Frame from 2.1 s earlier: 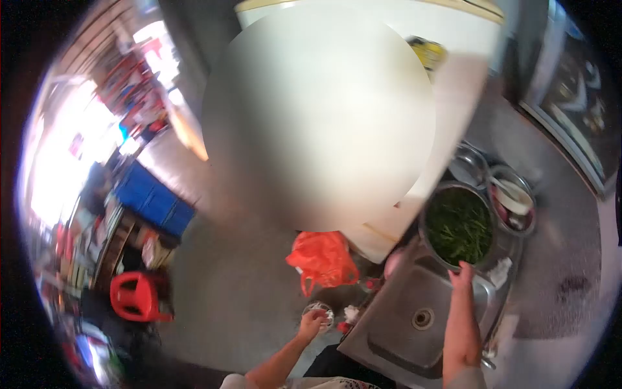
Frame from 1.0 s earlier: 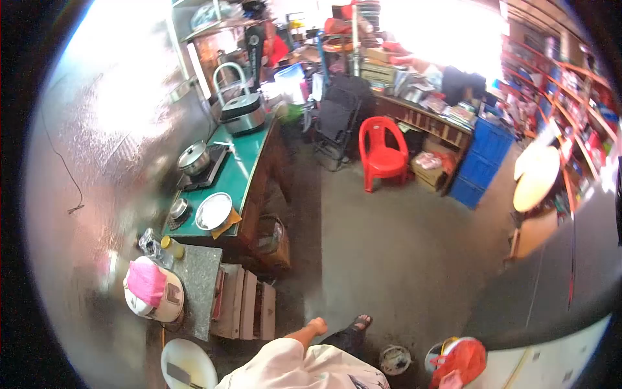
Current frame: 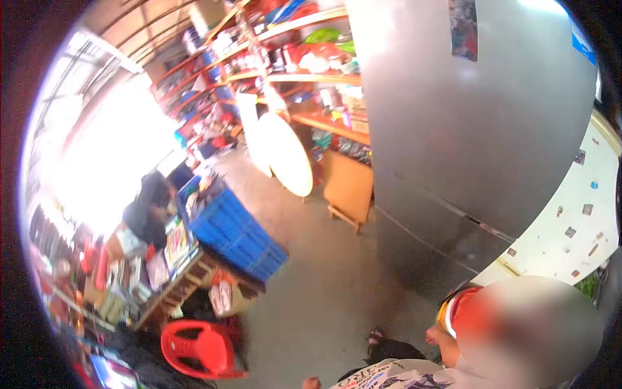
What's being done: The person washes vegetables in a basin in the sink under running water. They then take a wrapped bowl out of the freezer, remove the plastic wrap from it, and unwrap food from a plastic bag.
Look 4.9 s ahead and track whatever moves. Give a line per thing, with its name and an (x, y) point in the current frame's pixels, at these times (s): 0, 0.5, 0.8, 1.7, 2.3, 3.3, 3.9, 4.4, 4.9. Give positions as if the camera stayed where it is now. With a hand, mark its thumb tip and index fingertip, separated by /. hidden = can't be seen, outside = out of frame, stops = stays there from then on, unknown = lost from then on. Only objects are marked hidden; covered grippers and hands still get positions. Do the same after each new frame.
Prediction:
grey freezer door: (437, 226) (437, 226) (433, 227) (475, 347) (487, 340) (491, 336) (495, 294) stops
white plastic freezer drawer: hidden hidden hidden (436, 213) (444, 222) (431, 220) (426, 223) (421, 221) (405, 210)
left hand: (311, 375)/(311, 373) (348, 222)/(347, 217) (376, 184)/(377, 170) (423, 183)/(429, 186) (432, 178)/(438, 182) (413, 217)/(413, 213) (402, 231)/(402, 226) (399, 233)/(401, 227) (384, 240)/(391, 236)
right hand: (425, 333)/(424, 335) (411, 312)/(412, 311) (389, 345)/(387, 345) outside outside outside (432, 373)/(429, 370) (463, 276)/(456, 276) (417, 199)/(416, 198)

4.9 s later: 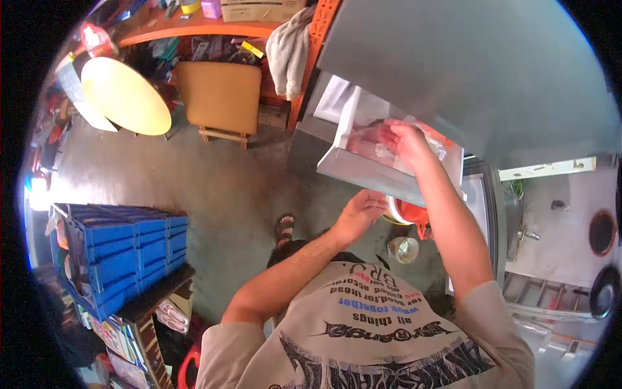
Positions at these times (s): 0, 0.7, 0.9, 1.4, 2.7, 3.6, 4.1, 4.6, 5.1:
white plastic freezer drawer: (384, 156) (384, 156) (384, 156) (384, 156) (384, 156) (391, 151) (408, 148) (411, 148) (415, 149)
steel bowl of food: hidden hidden hidden hidden (421, 151) (429, 192) (444, 212) (444, 220) (452, 223)
clear plastic wrap: hidden hidden hidden hidden (421, 151) (429, 190) (444, 210) (444, 219) (452, 221)
left hand: (380, 210)/(383, 198) (363, 194)/(368, 184) (363, 195)/(368, 186) (356, 197)/(362, 188) (373, 211)/(378, 201) (378, 180)/(380, 184) (372, 151)/(376, 162) (374, 152)/(377, 161) (408, 168)/(410, 168)
right hand: (391, 126)/(385, 122) (412, 117)/(404, 121) (408, 108)/(400, 114) (406, 106)/(403, 109) (445, 173)/(444, 175) (456, 209)/(451, 213) (463, 233)/(459, 232) (463, 243)/(457, 243) (468, 244)/(462, 243)

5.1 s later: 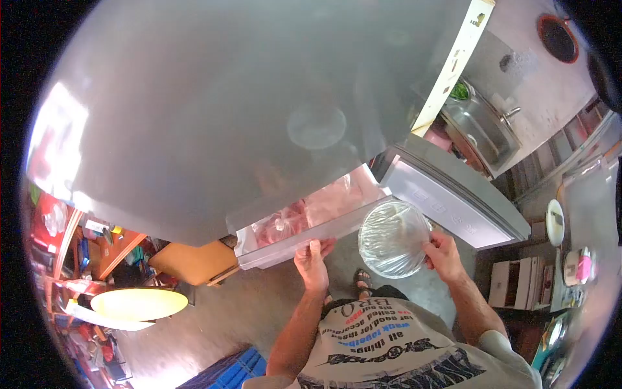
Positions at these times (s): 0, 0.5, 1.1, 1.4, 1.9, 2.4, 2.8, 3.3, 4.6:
grey freezer door: (455, 194) (455, 194) (455, 194) (455, 194) (454, 195) (428, 209) (350, 203) (322, 198) (322, 198)
white plastic freezer drawer: (309, 219) (306, 199) (314, 193) (314, 193) (314, 193) (314, 193) (314, 193) hidden hidden
steel bowl of food: (395, 239) (411, 240) (425, 250) (437, 268) (484, 297) (512, 294) (505, 284) (504, 284) (495, 281)
clear plastic wrap: (394, 238) (410, 239) (424, 249) (437, 266) (484, 296) (512, 293) (505, 283) (504, 283) (495, 281)
left hand: (315, 241)/(319, 235) (290, 185)/(286, 182) (233, 259)/(235, 256) (315, 243)/(315, 238) (493, 231)/(497, 214) (518, 236)/(514, 232) (478, 284)/(475, 279) (481, 305)/(479, 296) (486, 300)/(486, 286)
right hand: (425, 243)/(420, 245) (440, 248)/(439, 252) (449, 262)/(446, 265) (459, 282)/(456, 285) (493, 313)/(490, 313) (518, 308)/(516, 309) (513, 296)/(512, 297) (515, 291)/(512, 291) (509, 289)/(505, 295)

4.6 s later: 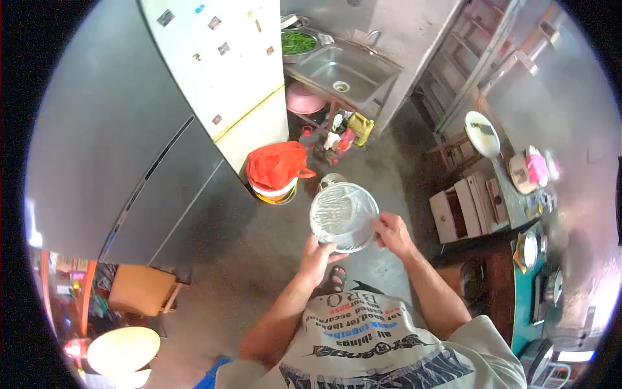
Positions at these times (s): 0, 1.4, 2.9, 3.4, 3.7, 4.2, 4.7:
steel bowl of food: (344, 217) (345, 223) (359, 211) (358, 213) (361, 215) stops
clear plastic wrap: (343, 216) (356, 215) (347, 231) (346, 235) stops
left hand: (334, 244)/(332, 227) (333, 250)/(335, 235) (345, 235)/(345, 222) (347, 238)/(346, 226) (350, 240)/(347, 229) stops
right hand: (377, 221)/(378, 230) (356, 220)/(363, 223) (376, 257)/(379, 257) (388, 249)/(385, 252) (388, 248)/(384, 249) stops

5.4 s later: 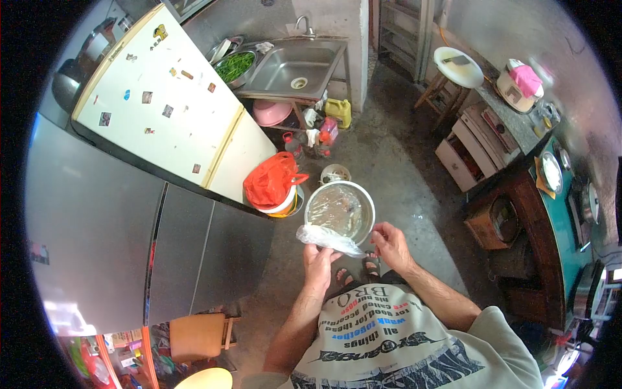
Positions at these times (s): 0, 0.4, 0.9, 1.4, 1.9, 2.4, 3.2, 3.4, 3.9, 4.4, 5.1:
steel bowl of food: (340, 214) (340, 217) (341, 221) (346, 220) (368, 207) (360, 191) (327, 148) (332, 146) (352, 133) (358, 138) (325, 140)
clear plastic wrap: (330, 239) (328, 242) (327, 244) (330, 240) (346, 224) (322, 197) (294, 150) (303, 152) (312, 157) (320, 162) (292, 147)
left hand: (332, 241)/(327, 231) (332, 245)/(329, 234) (330, 249)/(330, 237) (332, 245)/(332, 234) (338, 224)/(342, 218) (325, 200)/(326, 193) (296, 152)/(304, 151) (308, 154)/(312, 155) (317, 166)/(315, 169) (329, 171)/(322, 173) (257, 186)/(252, 189)
right hand: (375, 233)/(372, 232) (375, 231)/(372, 231) (379, 223)/(375, 220) (375, 230)/(372, 230) (395, 217)/(393, 220) (387, 195)/(385, 198) (343, 142)/(343, 147) (348, 141)/(347, 145) (367, 123)/(368, 127) (366, 129)/(367, 131) (333, 131)/(334, 134)

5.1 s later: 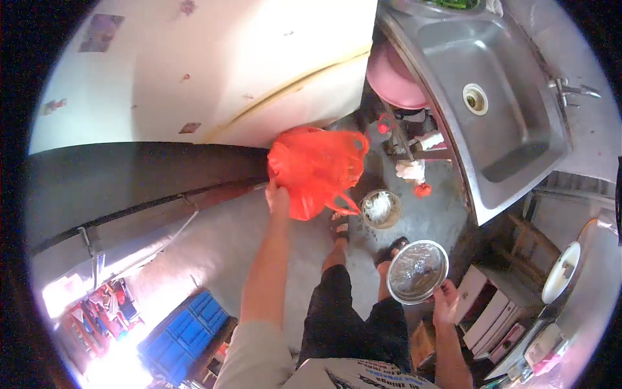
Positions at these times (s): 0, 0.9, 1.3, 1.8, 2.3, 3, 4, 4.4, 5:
steel bowl of food: (418, 272) (512, 317) (541, 317) (588, 229) (561, 113) (535, 81) (514, 111) (531, 145) (519, 107)
red plastic bag: (313, 173) (460, 271) (501, 293) (543, 215) (537, 180) (535, 127) (496, 109) (495, 118) (497, 128)
left hand: (288, 184)/(280, 174) (466, 335)/(477, 303) (529, 329)/(551, 304) (564, 252)/(578, 237) (561, 159)/(565, 146) (576, 149)/(571, 132) (551, 145)/(544, 139) (552, 118)/(543, 111) (548, 135)/(544, 136)
right hand: (436, 286)/(433, 284) (520, 332)/(516, 332) (543, 331)/(540, 329) (590, 251)/(587, 248) (576, 138)/(570, 128) (552, 98)/(547, 98) (526, 117)/(526, 117) (539, 127)/(536, 125) (534, 116)/(534, 122)

